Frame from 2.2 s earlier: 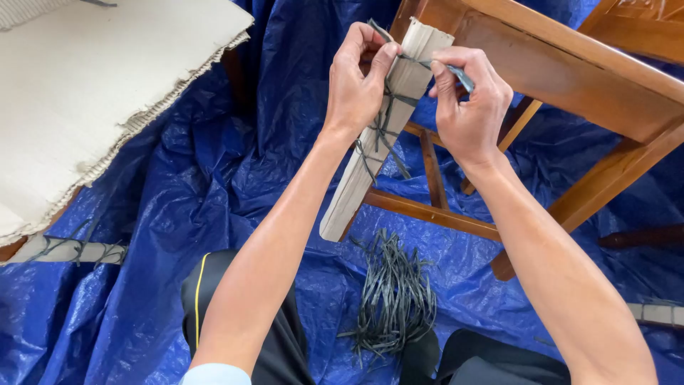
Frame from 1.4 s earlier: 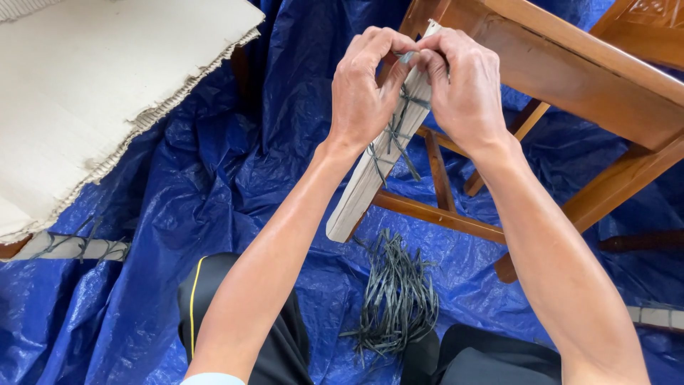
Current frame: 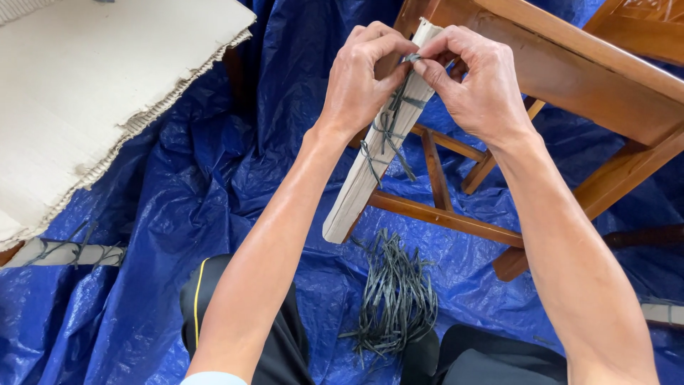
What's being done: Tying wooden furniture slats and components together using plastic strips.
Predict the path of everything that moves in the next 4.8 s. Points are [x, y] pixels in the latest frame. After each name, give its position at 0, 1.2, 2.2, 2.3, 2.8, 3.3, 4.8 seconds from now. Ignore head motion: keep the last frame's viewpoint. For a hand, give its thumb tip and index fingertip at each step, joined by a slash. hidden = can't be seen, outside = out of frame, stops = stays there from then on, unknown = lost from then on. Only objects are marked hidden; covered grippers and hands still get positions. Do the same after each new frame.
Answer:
gray plastic strip: [411, 58] [428, 63] [419, 57] [418, 57] [420, 56] [419, 56] [440, 65]
left hand: [410, 68]/[413, 52] [421, 52]/[426, 44] [408, 49]/[406, 43] [408, 47]/[404, 42] [412, 47]/[406, 43] [405, 41]/[399, 42] [383, 80]/[379, 42]
right hand: [415, 64]/[422, 58] [439, 56]/[442, 60] [424, 62]/[437, 63] [424, 61]/[437, 62] [426, 62]/[437, 63] [428, 62]/[440, 68] [463, 123]/[475, 97]

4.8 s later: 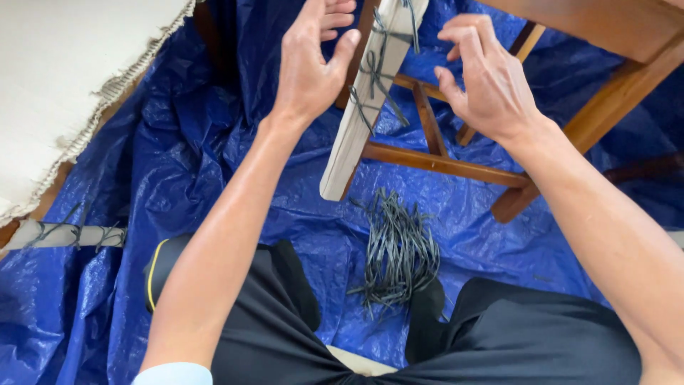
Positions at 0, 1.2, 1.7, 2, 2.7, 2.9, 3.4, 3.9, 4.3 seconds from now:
left hand: [354, 33]/outside [258, 303]/[258, 299] [247, 304]/[250, 296] [228, 302]/[229, 294] [238, 288]/[242, 284] [242, 273]/[247, 269] [248, 271]/[256, 267] [252, 266]/[260, 264] [270, 259]/[278, 256]
right hand: [441, 72]/[449, 41] [522, 226]/[518, 227] [512, 281]/[510, 284] outside/[573, 384] [354, 283]/[363, 269] [383, 251]/[398, 243] [419, 238]/[445, 242] [382, 246]/[418, 249] [372, 250]/[418, 256]

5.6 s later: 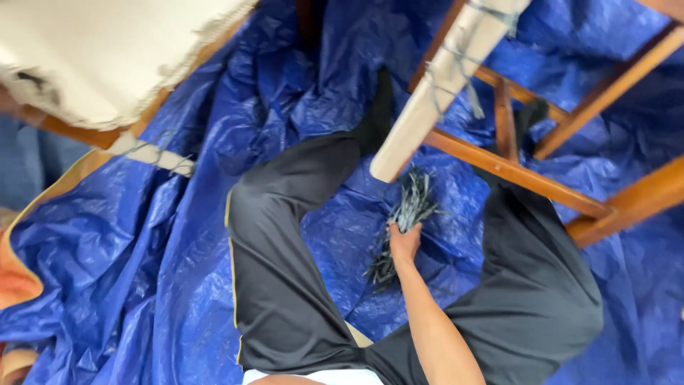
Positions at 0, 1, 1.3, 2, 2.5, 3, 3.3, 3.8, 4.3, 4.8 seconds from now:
gray plastic strip: hidden hidden hidden [396, 229] [426, 219] [420, 129] [416, 66] [407, 90] [397, 101] [417, 115]
right hand: [392, 222]/[412, 221] [408, 238]/[412, 230] [408, 235]/[412, 228] [408, 216]/[399, 214] [451, 185]/[442, 189] [467, 97]/[462, 98] [449, 99]/[445, 90] [453, 116]/[458, 127] [434, 131]/[440, 133] [433, 121]/[439, 124]

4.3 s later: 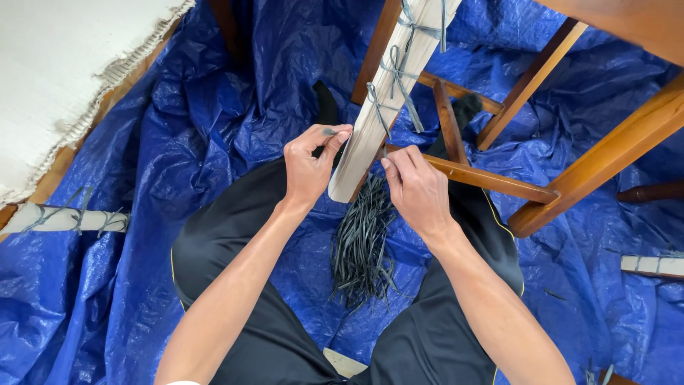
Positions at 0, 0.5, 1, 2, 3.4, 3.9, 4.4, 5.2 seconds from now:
gray plastic strip: [340, 134] [363, 148] [375, 140] [370, 139] [369, 142] [362, 130] [363, 128] [368, 131]
left hand: [347, 134]/[348, 129] [354, 151]/[361, 138] [372, 148]/[371, 137] [369, 153]/[364, 149] [365, 133]/[367, 146] [346, 117]/[348, 121] [346, 108]/[345, 112] [360, 135]/[359, 131]
right hand: [383, 161]/[389, 162] [381, 153]/[387, 155] [382, 150]/[386, 138] [372, 138]/[374, 130] [369, 144]/[375, 141] [379, 145]/[386, 145] [385, 146]/[390, 148] [367, 129]/[367, 124]

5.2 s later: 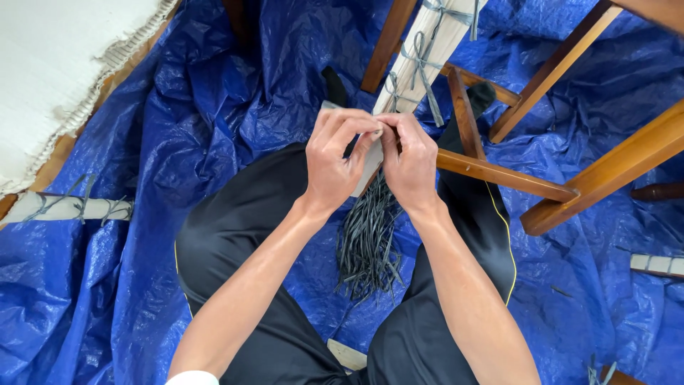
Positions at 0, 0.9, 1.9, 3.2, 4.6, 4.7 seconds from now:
gray plastic strip: [381, 126] [377, 127] [384, 122] [375, 121] [368, 108] [368, 108]
left hand: [372, 130]/[372, 126] [374, 131]/[378, 119] [382, 118]/[377, 119] [362, 103]/[361, 108] [347, 242]/[345, 240] [348, 244]/[346, 242]
right hand: [380, 124]/[380, 118] [380, 131]/[382, 127] [385, 126]/[393, 126] [392, 142]/[400, 141] [384, 236]/[387, 239] [392, 236]/[391, 238]

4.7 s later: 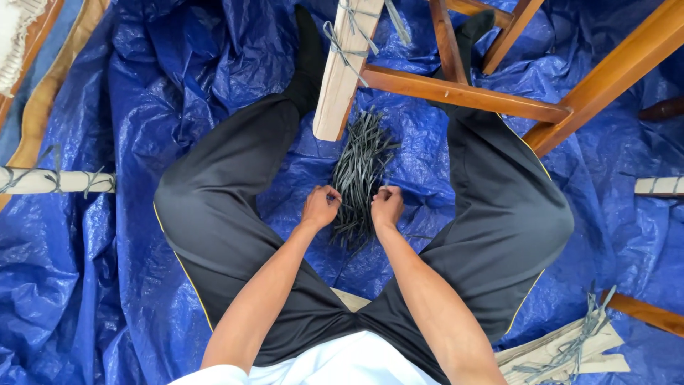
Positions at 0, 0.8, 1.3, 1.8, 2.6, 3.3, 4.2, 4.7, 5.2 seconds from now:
gray plastic strip: hidden [346, 199] [335, 189] [330, 167] [314, 55] [304, 94] [313, 85] [323, 81] [317, 90]
left hand: [339, 199]/[337, 198] [347, 193]/[347, 192] [329, 174]/[336, 175] [286, 143]/[295, 142] [307, 46]/[319, 49] [304, 94]/[307, 89] [317, 100]/[314, 94] [307, 73]/[312, 72] [311, 80]/[306, 79]
right hand: [384, 188]/[383, 190] [347, 203]/[348, 204] [343, 202]/[345, 204] [375, 166]/[366, 167] [360, 91]/[357, 99] [343, 102]/[349, 103] [324, 92]/[322, 79] [320, 87]/[326, 90] [324, 98]/[319, 88]

